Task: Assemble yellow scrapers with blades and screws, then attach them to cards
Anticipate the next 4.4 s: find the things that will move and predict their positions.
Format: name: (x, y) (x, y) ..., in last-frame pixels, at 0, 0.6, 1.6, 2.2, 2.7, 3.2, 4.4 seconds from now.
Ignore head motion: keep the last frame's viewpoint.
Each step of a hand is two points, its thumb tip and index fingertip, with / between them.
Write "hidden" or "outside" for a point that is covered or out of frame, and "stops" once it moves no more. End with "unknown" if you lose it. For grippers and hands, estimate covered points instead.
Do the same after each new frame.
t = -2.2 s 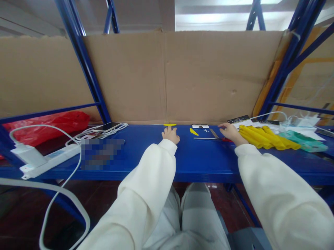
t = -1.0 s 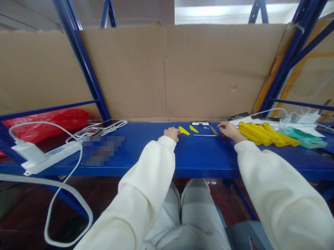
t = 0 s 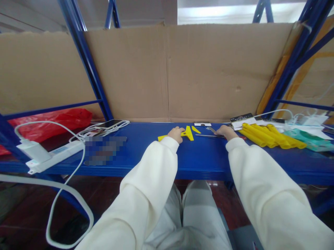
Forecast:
metal scraper blade: (215, 130) (213, 127) (190, 127) (191, 128) (193, 129) (193, 128) (196, 132)
left hand: (179, 138)/(185, 131) (182, 137)/(186, 130) (183, 133)/(188, 126) (183, 134)/(190, 128) (184, 134)/(192, 128) (186, 135)/(193, 128) (188, 137)/(194, 132)

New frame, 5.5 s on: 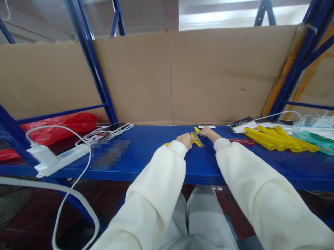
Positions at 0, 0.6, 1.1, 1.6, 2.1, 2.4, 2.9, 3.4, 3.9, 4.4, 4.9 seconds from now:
small yellow clamp plate: (197, 130) (200, 116) (203, 125) (200, 124) (201, 131) (198, 134) (197, 136) stops
left hand: (192, 142)/(197, 139) (192, 142)/(197, 138) (191, 142)/(196, 137) (191, 141)/(196, 137) (191, 142)/(195, 135) (191, 142)/(193, 130) (191, 142)/(192, 129) (190, 142)/(192, 129) (191, 141)/(195, 135) stops
right hand: (196, 133)/(199, 132) (197, 120)/(197, 122) (203, 125)/(201, 123) (203, 121)/(206, 122) (200, 131)/(202, 127) (196, 134)/(197, 129) (195, 136)/(195, 132) (193, 137)/(195, 132) (195, 135)/(196, 131) (196, 136)/(197, 135) (197, 134)/(196, 134)

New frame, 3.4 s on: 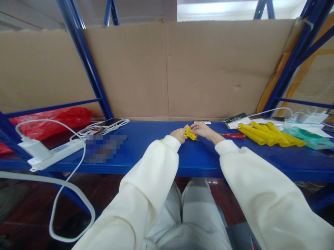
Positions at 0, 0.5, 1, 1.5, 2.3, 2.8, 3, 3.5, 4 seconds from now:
left hand: (186, 138)/(187, 125) (186, 137)/(190, 131) (186, 137)/(191, 131) (186, 137)/(191, 131) (186, 135)/(190, 130) (187, 136)/(191, 131) stops
right hand: (189, 132)/(190, 128) (191, 131)/(192, 126) (192, 132)/(192, 131) (193, 130)/(191, 129) (191, 126)/(190, 127) (201, 125)/(199, 125) (210, 127)/(206, 124) stops

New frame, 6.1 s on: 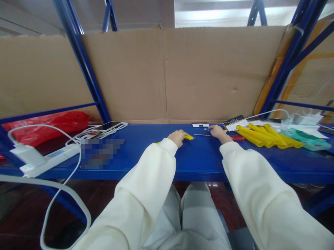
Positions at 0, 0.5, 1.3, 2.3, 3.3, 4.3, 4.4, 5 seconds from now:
small yellow clamp plate: (188, 135) (191, 136) (191, 136) (188, 131) (188, 134) (186, 129) stops
small silver screw: hidden hidden (200, 128) (189, 131) (189, 133) hidden hidden hidden
left hand: (181, 139)/(189, 135) (184, 139)/(191, 137) (184, 139)/(191, 136) (182, 136)/(188, 133) (182, 137)/(189, 135) (182, 133)/(186, 129) stops
right hand: (212, 130)/(206, 128) (205, 129)/(202, 129) (198, 129)/(199, 131) (187, 134)/(189, 132) (188, 135)/(189, 135) (187, 134)/(187, 132) stops

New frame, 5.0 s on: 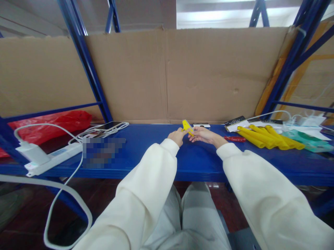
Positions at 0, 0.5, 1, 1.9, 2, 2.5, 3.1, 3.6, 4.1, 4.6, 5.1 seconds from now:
yellow scraper handle: (186, 130) (186, 130) (180, 119) (187, 135) (186, 135) (186, 134) (188, 134) (189, 134) stops
metal scraper blade: hidden hidden (183, 114) hidden hidden hidden hidden hidden hidden hidden (193, 121)
small yellow clamp plate: (187, 127) (187, 127) (182, 117) (190, 129) (190, 129) (189, 129) (190, 127) (190, 128) (190, 127) (190, 127) hidden
small silver screw: hidden hidden hidden hidden hidden (207, 125) (192, 128) (193, 128) (192, 129) (193, 128) hidden
left hand: (180, 138)/(189, 130) (180, 138)/(191, 131) (178, 128)/(184, 117) (189, 137)/(187, 127) (189, 138)/(187, 127) (189, 137)/(186, 127) (191, 135)/(191, 126) stops
right hand: (189, 134)/(190, 131) (189, 135)/(190, 132) (209, 121)/(207, 122) (212, 133)/(213, 130) (212, 133)/(212, 130) (205, 124)/(206, 124) (189, 128)/(192, 128) (189, 127)/(193, 127) (189, 127)/(193, 129) (189, 127)/(194, 126) (191, 129)/(193, 126)

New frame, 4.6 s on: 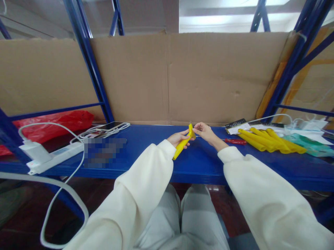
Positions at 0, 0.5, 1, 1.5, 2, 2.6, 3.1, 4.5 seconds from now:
metal scraper blade: hidden (193, 123) (193, 123) (190, 124) (188, 124) (188, 123) stops

